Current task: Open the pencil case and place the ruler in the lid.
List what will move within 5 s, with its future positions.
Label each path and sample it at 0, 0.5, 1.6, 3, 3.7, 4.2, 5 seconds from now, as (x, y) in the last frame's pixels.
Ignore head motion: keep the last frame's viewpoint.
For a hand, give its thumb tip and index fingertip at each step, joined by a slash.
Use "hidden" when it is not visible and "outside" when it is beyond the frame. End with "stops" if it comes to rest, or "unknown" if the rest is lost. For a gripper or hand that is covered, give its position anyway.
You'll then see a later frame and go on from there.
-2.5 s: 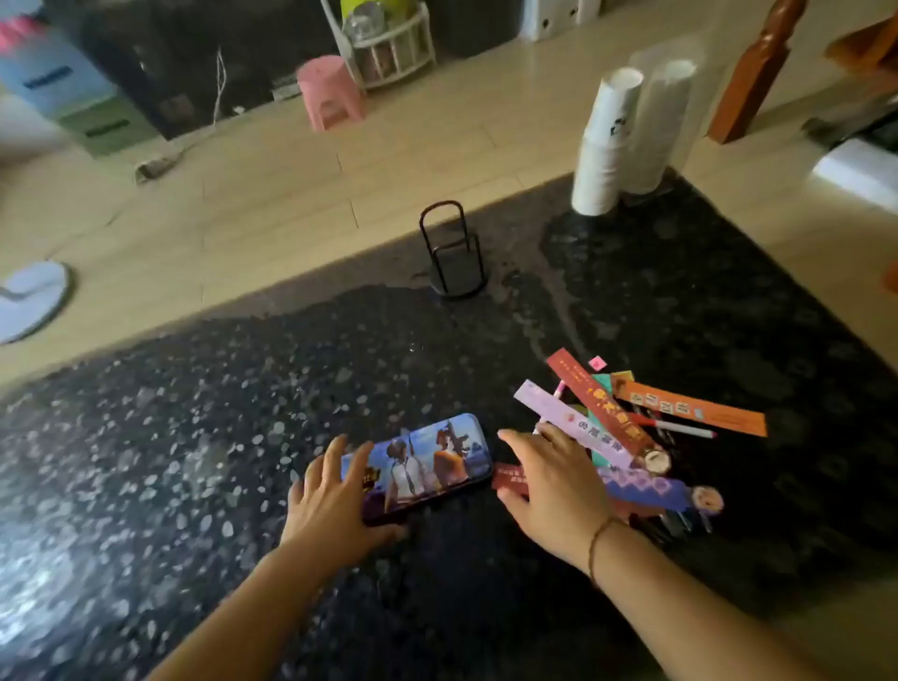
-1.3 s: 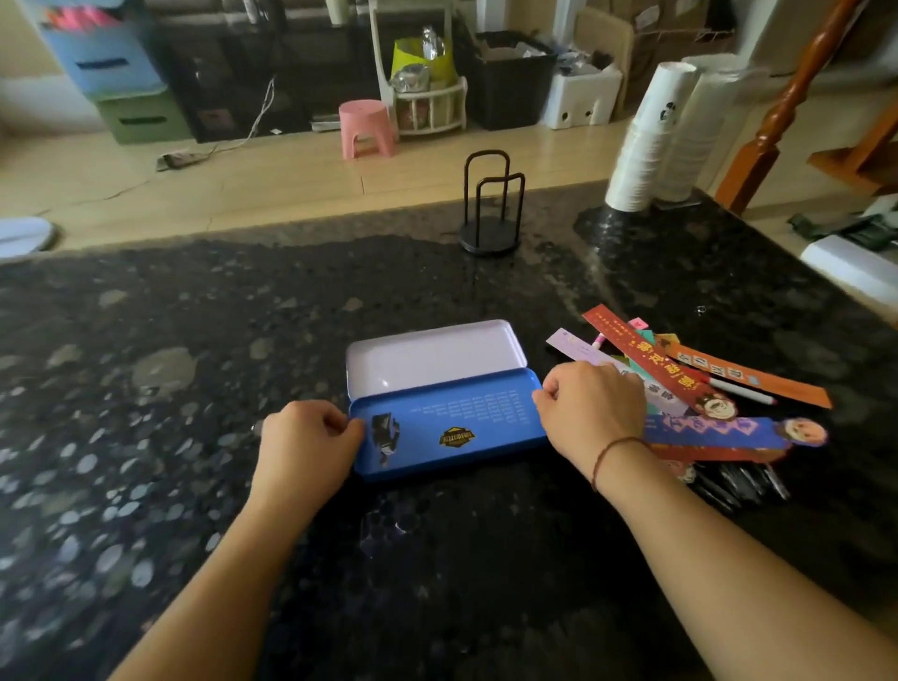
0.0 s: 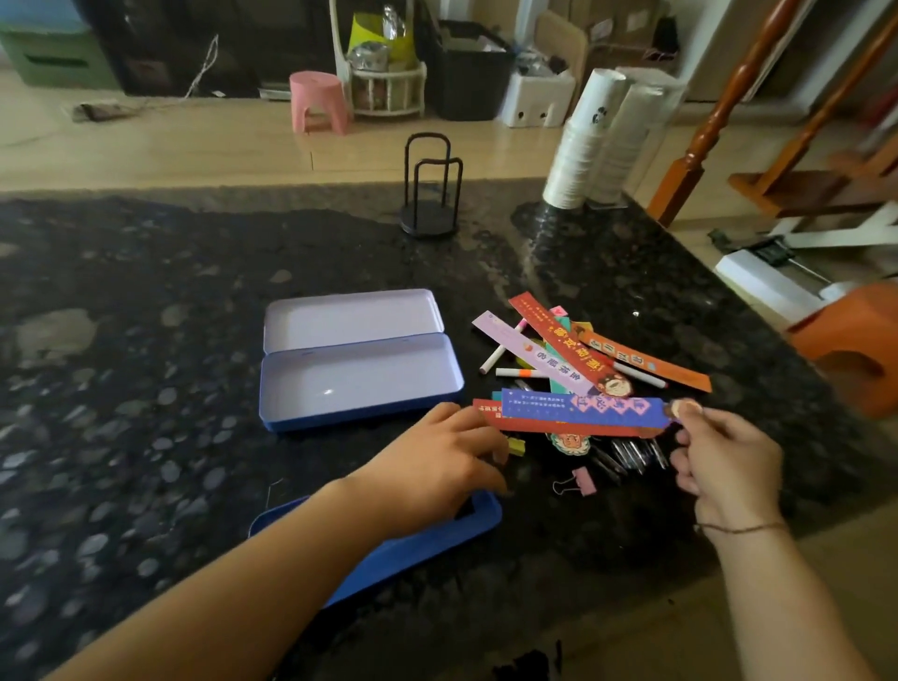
blue inner tray: (386, 541) (377, 521) stops
blue bookmark ruler: (589, 409) (461, 487) (454, 494) (442, 472) (418, 443) (399, 436) (423, 433)
red bookmark ruler: (568, 425) (568, 425) (522, 466) (463, 461) (449, 420) (430, 416) (457, 414)
green bookmark ruler: (558, 382) (558, 382) (558, 382) (587, 487) (444, 486) (428, 476) (442, 491)
lilac bookmark ruler: (537, 355) (537, 355) (537, 355) (537, 355) (515, 367) (523, 371) (478, 446)
left hand: (466, 496)/(508, 490) (472, 423)/(496, 447) (445, 418)/(496, 452) (447, 455)/(476, 443) (436, 478)/(445, 431) (421, 469)/(427, 425) (447, 492)/(451, 428)
right hand: (683, 400)/(674, 410) (560, 365)/(545, 372) (593, 367)/(571, 387) (665, 390)/(649, 367) (578, 387)/(595, 393) (595, 384)/(591, 375) (558, 383)/(568, 372)

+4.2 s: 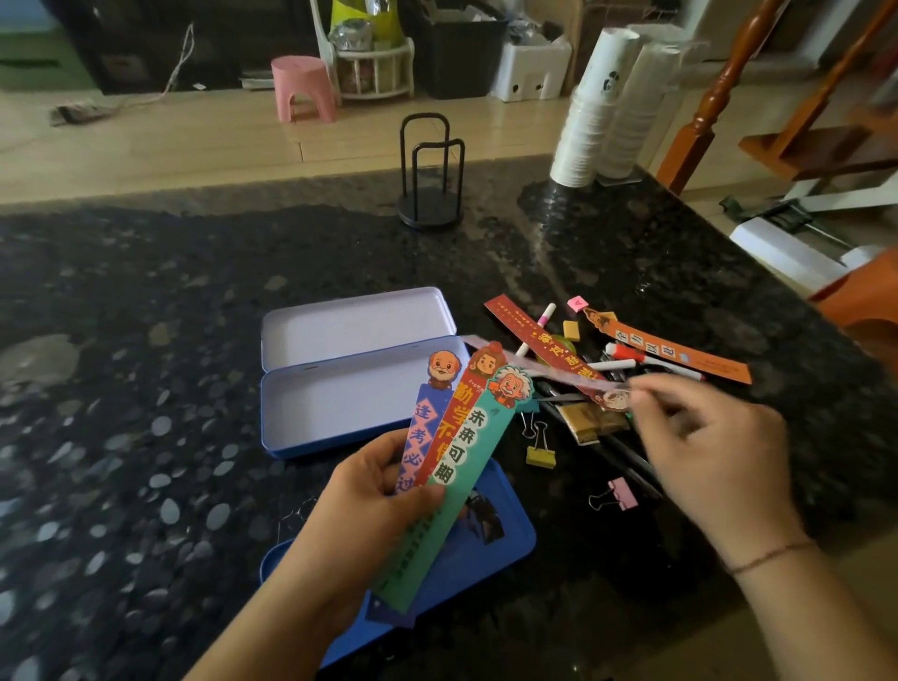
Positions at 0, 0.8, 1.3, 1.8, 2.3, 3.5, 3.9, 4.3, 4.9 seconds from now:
blue bookmark ruler: (415, 456) (444, 452) (435, 452) (425, 445) (455, 443) (445, 434) (452, 437) (445, 436) (462, 438)
red bookmark ruler: (450, 438) (479, 435) (466, 436) (453, 426) (485, 413) (470, 410) (478, 413) (471, 407) (488, 412)
green bookmark ruler: (449, 494) (470, 512) (465, 494) (462, 478) (496, 475) (488, 450) (497, 453) (490, 451) (509, 456)
lilac bookmark ruler: (547, 374) (510, 460) (497, 469) (501, 455) (513, 441) (530, 419) (541, 424) (529, 420) (552, 430)
dark red bookmark ruler: (547, 348) (547, 348) (562, 354) (679, 372) (535, 484) (528, 466) (537, 470) (525, 462) (553, 474)
orange bookmark ruler: (668, 351) (668, 351) (668, 351) (668, 351) (668, 351) (708, 373) (737, 399) (753, 420) (789, 483)
left hand: (443, 495)/(446, 444) (474, 520)/(474, 447) (469, 529)/(456, 423) (469, 496)/(447, 410) (503, 487)/(488, 426) (492, 521)/(469, 423) (510, 528)/(478, 427) (492, 510)/(473, 418) (507, 504)/(494, 419)
right hand: (634, 389)/(627, 378) (590, 388)/(599, 375) (627, 395)/(619, 381) (781, 352)/(822, 337) (608, 392)/(614, 382) (744, 431)/(760, 415) (759, 455)/(771, 450) (770, 464)/(794, 437) (808, 537)/(872, 501)

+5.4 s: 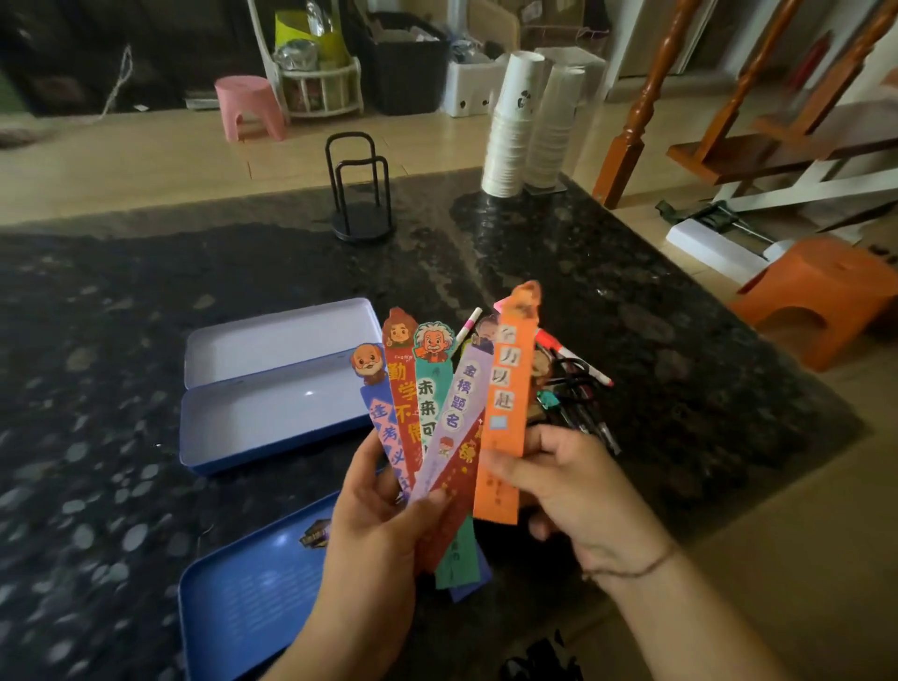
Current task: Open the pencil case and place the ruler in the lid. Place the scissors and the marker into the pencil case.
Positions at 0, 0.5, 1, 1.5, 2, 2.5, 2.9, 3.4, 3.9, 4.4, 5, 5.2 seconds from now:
blue bookmark ruler: (391, 442) (343, 415) hidden hidden hidden hidden hidden hidden hidden hidden hidden hidden
red bookmark ruler: (406, 400) (352, 365) hidden hidden hidden hidden hidden hidden hidden hidden hidden hidden
green bookmark ruler: (441, 442) (369, 392) hidden hidden hidden hidden hidden hidden hidden hidden hidden hidden
lilac bookmark ruler: (453, 414) (360, 435) hidden hidden hidden hidden hidden hidden hidden hidden hidden hidden
dark red bookmark ruler: (457, 484) (447, 345) hidden hidden hidden hidden hidden hidden hidden hidden hidden hidden
orange bookmark ruler: (508, 404) (368, 359) (286, 447) (325, 459) (273, 398) (245, 356) (225, 380) (240, 380) (269, 381) (286, 389) stops
black-handled scissors: (532, 383) (532, 383) (532, 383) (532, 383) (532, 383) (532, 383) (532, 383) (532, 383) (532, 383) (552, 374) (374, 392) (323, 404)
left hand: (451, 496)/(419, 418) (400, 441)/(400, 386) (388, 445)/(365, 368) (389, 485)/(379, 479) (225, 380)/(231, 441) (183, 384)/(173, 398) (231, 423)/(212, 398) (232, 425)/(216, 403) (237, 441)/(223, 389) (270, 449)/(260, 423) (276, 445)/(268, 435) (267, 444)/(255, 418)
right hand: (481, 451)/(491, 455) (378, 447)/(363, 410) (302, 489)/(292, 434) (363, 451)/(348, 433) (403, 394)/(391, 391) (373, 327)/(364, 338) (315, 359)/(336, 349) (350, 375)/(355, 368) (500, 376)/(480, 356) (560, 400)/(549, 378) (407, 365)/(433, 327) (361, 376)/(369, 361)

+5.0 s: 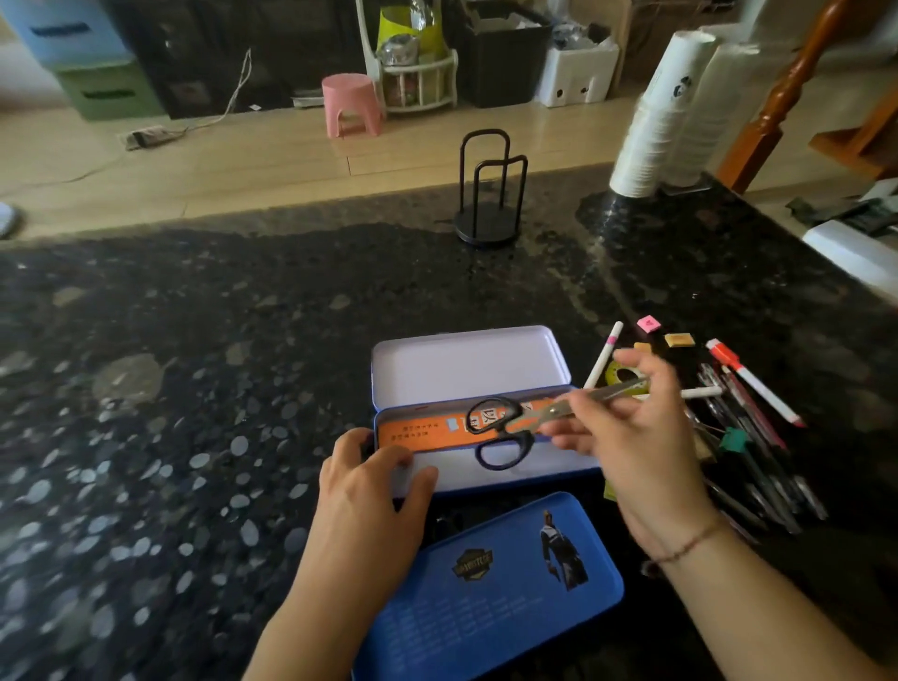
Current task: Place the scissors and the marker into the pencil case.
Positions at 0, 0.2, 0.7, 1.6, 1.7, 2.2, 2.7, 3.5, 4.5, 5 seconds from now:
black-handled scissors: (536, 420) (477, 426) (451, 450) (455, 453) (453, 454) (451, 463) stops
white marker with pink band: (605, 355) (605, 355) (605, 355) (605, 355) (605, 355) (605, 355) (594, 368) (440, 426) (467, 419) (467, 419)
white marker with orange band: (690, 393) (690, 393) (690, 393) (690, 393) (690, 393) (690, 393) (690, 393) (690, 393) (489, 432) (484, 425)
left hand: (430, 465)/(416, 451) (425, 464)/(410, 434) (445, 500)/(423, 431) (464, 503)/(440, 424) (453, 494)/(445, 437) (440, 496)/(421, 406) (441, 505)/(407, 401) (442, 504)/(419, 417) (449, 486)/(423, 419) (466, 499)/(449, 433)
right hand: (576, 394)/(607, 353) (519, 400)/(529, 384) (471, 431)/(475, 421) (554, 413)/(570, 452) (565, 420)/(563, 440) (638, 367)/(615, 355) (596, 354)/(592, 356) (459, 429)/(471, 425) (523, 424)/(520, 426) (568, 383)/(567, 380)

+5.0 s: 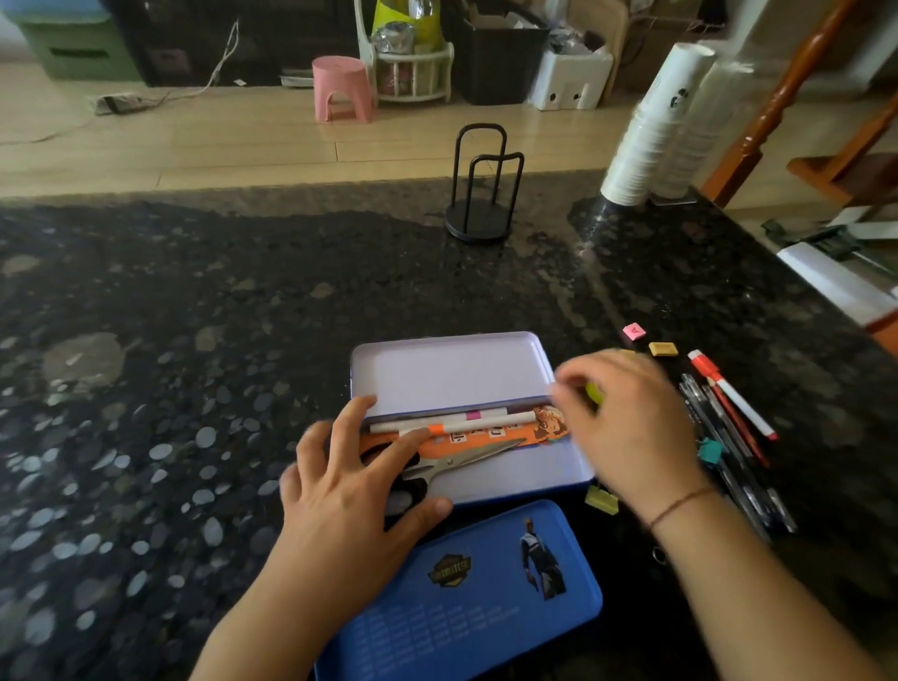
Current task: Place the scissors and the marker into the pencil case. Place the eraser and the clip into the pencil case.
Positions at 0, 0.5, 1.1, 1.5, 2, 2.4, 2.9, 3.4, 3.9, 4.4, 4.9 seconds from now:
white marker with red cap: (732, 395) (749, 371) (479, 438) stops
yellow wrapped eraser: (666, 459) (666, 459) (666, 459) (666, 459) (666, 459) (666, 459) (666, 459) (662, 447) (497, 467) (476, 480) (466, 484)
left hand: (449, 502)/(434, 432) (470, 501)/(445, 453) (461, 498)/(445, 459) (468, 495)/(453, 441) (479, 514)/(469, 440) (463, 503)/(432, 422) (448, 513)/(424, 415) (533, 488)/(513, 436) (477, 464)/(469, 439) (451, 469)/(459, 451) (432, 476)/(448, 466)
right hand: (557, 387)/(556, 384) (775, 407)/(789, 403) (534, 434)/(527, 420) (535, 444)/(536, 431) (735, 385)/(724, 366) (711, 463)/(694, 424) (703, 460)/(681, 409) (667, 475)/(653, 438) (534, 483)/(513, 427) (498, 468)/(483, 448) (484, 470)/(479, 445)

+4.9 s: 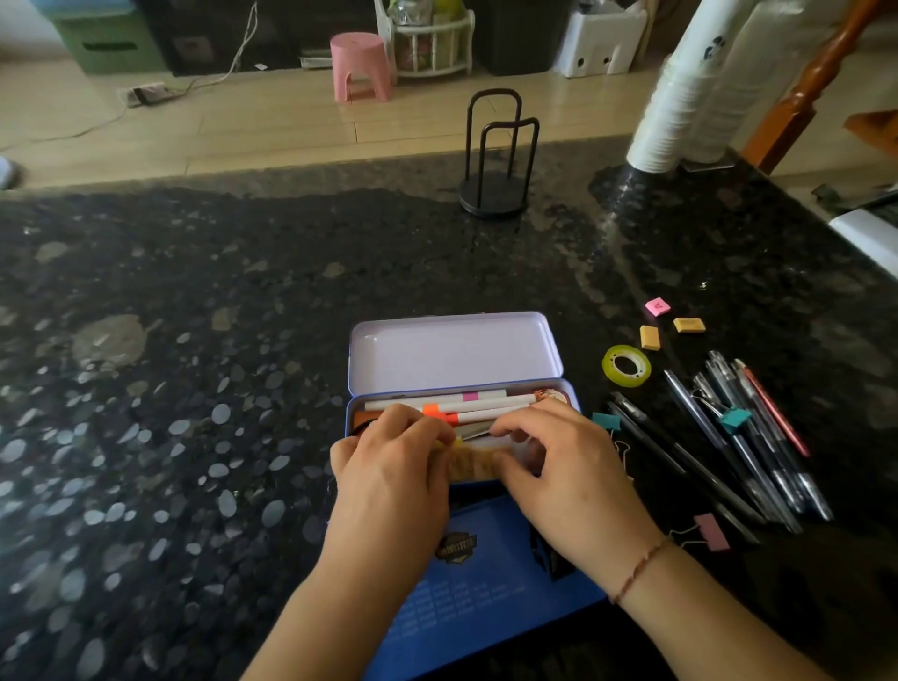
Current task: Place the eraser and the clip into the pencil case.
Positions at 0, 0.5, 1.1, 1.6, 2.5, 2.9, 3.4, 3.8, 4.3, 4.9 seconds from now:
yellow wrapped eraser: (470, 462) (468, 459) (492, 456) stops
teal binder clip: (734, 418) (739, 416) (744, 413) (552, 397) (547, 392) stops
teal binder clip: (606, 421) (606, 421) (606, 421) (606, 421) (606, 421) (606, 421) (620, 406) (580, 431) (562, 439) (570, 449)
left hand: (439, 454)/(454, 444) (463, 454)/(454, 446) (475, 457)/(465, 445) (524, 496)/(490, 438) (523, 490)/(495, 434) (498, 483)/(491, 479) stops
right hand: (491, 449)/(486, 423) (635, 391)/(627, 369) (731, 419)/(732, 406) (566, 396)/(545, 385) (641, 362)/(641, 348) (612, 422)/(598, 388) (609, 418)/(613, 400) (566, 451)/(576, 434) (560, 436)/(554, 430) (671, 423)/(654, 413)

